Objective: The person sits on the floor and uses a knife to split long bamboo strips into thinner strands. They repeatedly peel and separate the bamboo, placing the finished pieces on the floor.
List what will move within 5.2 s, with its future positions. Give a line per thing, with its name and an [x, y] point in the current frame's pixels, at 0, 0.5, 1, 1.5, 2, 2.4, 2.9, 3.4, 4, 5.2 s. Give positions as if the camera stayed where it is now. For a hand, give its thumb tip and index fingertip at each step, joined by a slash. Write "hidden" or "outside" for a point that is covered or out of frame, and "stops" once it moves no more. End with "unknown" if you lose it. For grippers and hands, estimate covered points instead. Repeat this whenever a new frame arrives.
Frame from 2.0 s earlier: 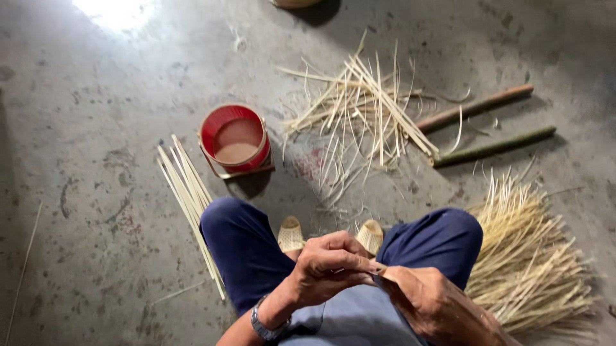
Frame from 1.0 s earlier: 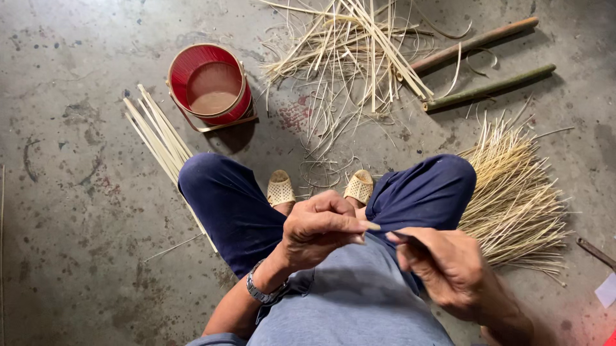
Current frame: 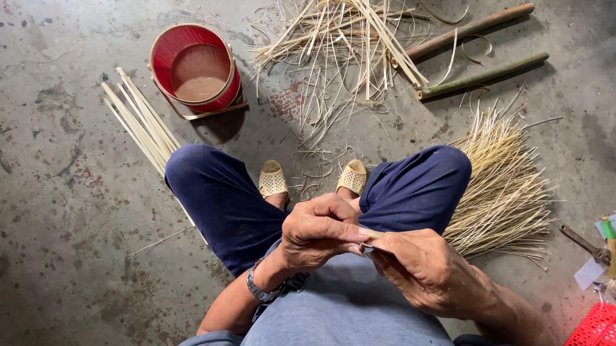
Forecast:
knife with dark blade and wooden handle: [379, 252] [380, 251] [413, 234] [440, 206] [509, 220] [534, 227] [550, 216] [443, 218] [397, 261] [377, 290]
long thin bamboo strip: [362, 245] [363, 245] [310, 206] [306, 175] [344, 165] [354, 167] [363, 159] [332, 183] [314, 206] [312, 208]
left hand: [360, 257]/[365, 234] [362, 254]/[367, 233] [372, 245]/[364, 206] [346, 223]/[332, 205] [219, 141]/[252, 129] [239, 131]/[237, 125] [240, 133]/[244, 127] [409, 228]/[413, 196] [370, 260]/[371, 239] [363, 276]/[366, 258]
right hand: [374, 263]/[365, 236] [374, 264]/[367, 239] [390, 244]/[385, 227] [417, 194]/[414, 202] [497, 201]/[491, 206] [522, 210]/[520, 219] [530, 205]/[528, 221] [420, 210]/[416, 209] [391, 269]/[385, 251] [382, 290]/[370, 261]

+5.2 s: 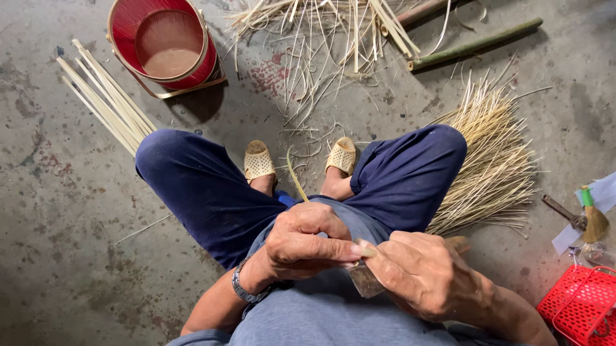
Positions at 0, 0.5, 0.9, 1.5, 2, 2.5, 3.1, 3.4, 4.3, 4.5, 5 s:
knife with dark blade and wooden handle: [371, 279] [371, 271] [362, 254] [389, 237] [381, 229] [375, 224] [393, 219] [376, 215] [384, 212] [399, 212] [366, 214]
long thin bamboo strip: [302, 195] [301, 198] [294, 200] [350, 220] [354, 218] [357, 217] [351, 209] [365, 211] [383, 210] [382, 208] [396, 215]
left hand: [356, 266]/[360, 249] [359, 263]/[363, 248] [357, 253]/[356, 238] [344, 221]/[347, 203] [350, 223]/[349, 206] [349, 223]/[355, 208] [332, 212]/[332, 200] [352, 222]/[358, 199] [350, 220]/[355, 188] [332, 207]/[332, 185] [354, 217]/[358, 197]
right hand: [375, 278]/[364, 250] [379, 278]/[366, 253] [379, 264]/[373, 256] [378, 244]/[378, 231] [372, 238]/[369, 225] [368, 237]/[363, 225] [384, 225]/[384, 220] [371, 225]/[371, 219] [374, 222]/[376, 216] [388, 221]/[384, 211] [365, 224]/[361, 216]

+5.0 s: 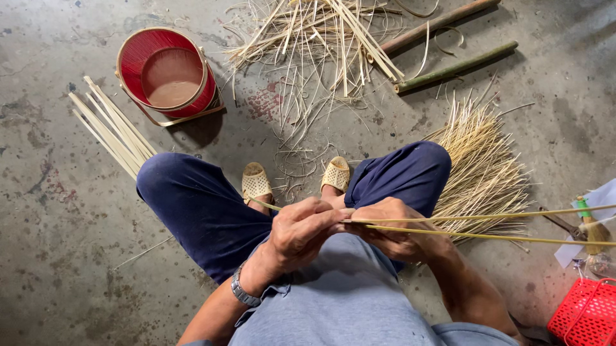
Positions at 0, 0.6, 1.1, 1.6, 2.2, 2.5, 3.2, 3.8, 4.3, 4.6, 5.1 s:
knife with dark blade and wooden handle: [358, 224] [387, 221] [358, 223] [385, 215] [368, 219] [369, 218] [352, 209] [346, 198] [386, 190] [376, 188] [365, 184]
long thin bamboo strip: [385, 223] [404, 221] [411, 224] [425, 216] [439, 218] [443, 215] [447, 198] [394, 173] [414, 123] [393, 97] [386, 89]
left hand: [345, 226]/[347, 207] [319, 221]/[319, 205] [341, 226]/[342, 209] [311, 218]/[311, 202] [321, 227]/[324, 203] [321, 226]/[322, 212] [323, 221]/[325, 207] [327, 214]/[331, 199] [324, 194]/[329, 190] [336, 194]/[339, 188] [331, 192]/[331, 189]
right hand: [357, 233]/[353, 226] [373, 228]/[378, 227] [354, 234]/[355, 228] [371, 226]/[370, 220] [358, 230]/[357, 222] [358, 230]/[359, 223] [350, 224]/[349, 218] [340, 212]/[335, 226] [370, 174]/[364, 172] [358, 168]/[358, 166] [344, 167]/[345, 169]

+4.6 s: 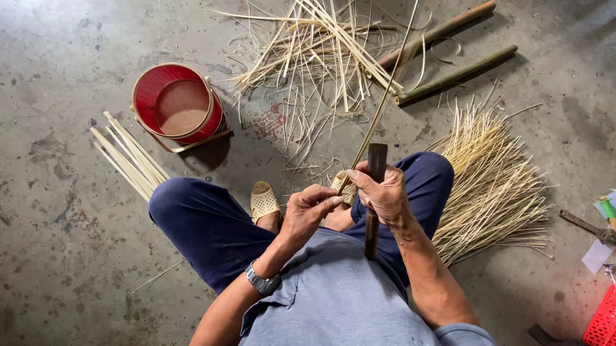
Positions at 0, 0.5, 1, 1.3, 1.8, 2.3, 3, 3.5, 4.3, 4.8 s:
knife with dark blade and wooden handle: [374, 192] [364, 189] [363, 189] [376, 184] [368, 170] [317, 183] [407, 191] [405, 203] [362, 257] [360, 255]
long thin bamboo strip: [383, 104] [377, 97] [361, 102] [296, 135] [304, 127] [225, 115] [284, 187] [347, 204] [291, 204] [290, 204]
thin bamboo strand: hidden hidden hidden [377, 103] [318, 134] stops
left hand: [337, 201]/[340, 195] [332, 199]/[332, 197] [333, 192]/[334, 191] [296, 173]/[300, 173] [320, 197]/[317, 197] [176, 96]/[197, 42] [337, 194]/[347, 171] [341, 214]/[345, 201] [343, 259]/[342, 239] [344, 257]/[342, 239]
right hand: [356, 174]/[355, 172] [343, 175]/[344, 177] [341, 174]/[341, 176] [357, 166]/[357, 170] [358, 148]/[349, 146] [304, 184]/[308, 179] [382, 190]/[377, 180] [400, 198]/[382, 193] [369, 271]/[352, 249] [370, 271]/[351, 249]

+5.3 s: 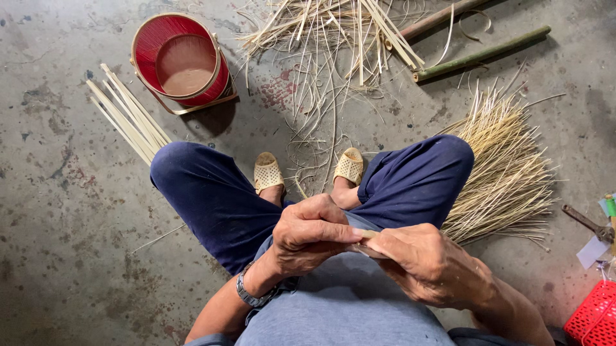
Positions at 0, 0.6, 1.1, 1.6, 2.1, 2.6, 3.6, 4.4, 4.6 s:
knife with dark blade and wooden handle: [371, 251] [370, 274] [370, 271] [369, 253] [377, 243] [377, 230] [392, 219] [391, 222] [388, 224]
long thin bamboo strip: [301, 190] [298, 184] [297, 185] [293, 184] [350, 232] [342, 221] [350, 214] [359, 216] [364, 220]
left hand: [356, 252]/[359, 234] [356, 262]/[356, 249] [358, 260]/[357, 246] [360, 250]/[361, 233] [349, 237]/[346, 220] [337, 228]/[337, 207] [329, 214]/[328, 206] [330, 216]/[330, 201] [330, 218]/[330, 208]
right hand: [376, 264]/[364, 244] [379, 268]/[371, 239] [381, 266]/[370, 240] [388, 262]/[379, 249] [375, 253]/[365, 238] [372, 247]/[366, 231] [382, 230]/[370, 222] [384, 235]/[375, 221] [383, 235]/[377, 225]

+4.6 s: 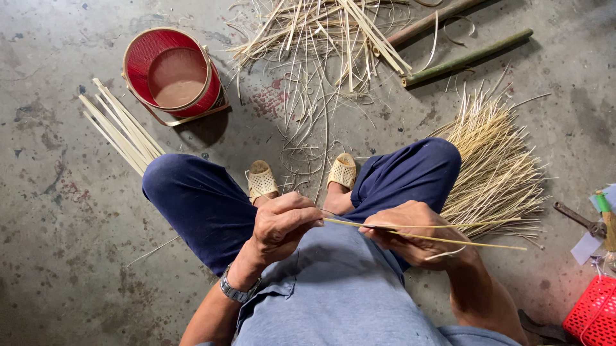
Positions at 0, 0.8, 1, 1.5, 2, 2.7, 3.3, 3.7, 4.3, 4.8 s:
knife with dark blade and wooden handle: [379, 228] [375, 214] [372, 213] [366, 211] [373, 214] [358, 222] [372, 218] [355, 221] [364, 214] [366, 215]
long thin bamboo strip: [356, 224] [394, 218] [395, 217] [400, 216] [415, 218] [418, 225] [429, 221] [423, 229] [430, 217] [441, 215]
left hand: [322, 224]/[321, 214] [325, 218]/[323, 208] [329, 221]/[323, 213] [337, 224]/[334, 199] [327, 222]/[326, 214] [335, 227]/[334, 217] [327, 224]/[324, 207] [337, 227]/[336, 217] [326, 223]/[324, 213] [327, 228]/[325, 205]
right hand: [375, 239]/[368, 229] [372, 228]/[362, 222] [365, 224]/[360, 222] [360, 223]/[358, 220] [371, 232]/[357, 221] [354, 235]/[354, 230] [365, 231]/[357, 225] [351, 234]/[349, 231] [359, 229]/[350, 224] [363, 226]/[354, 222]

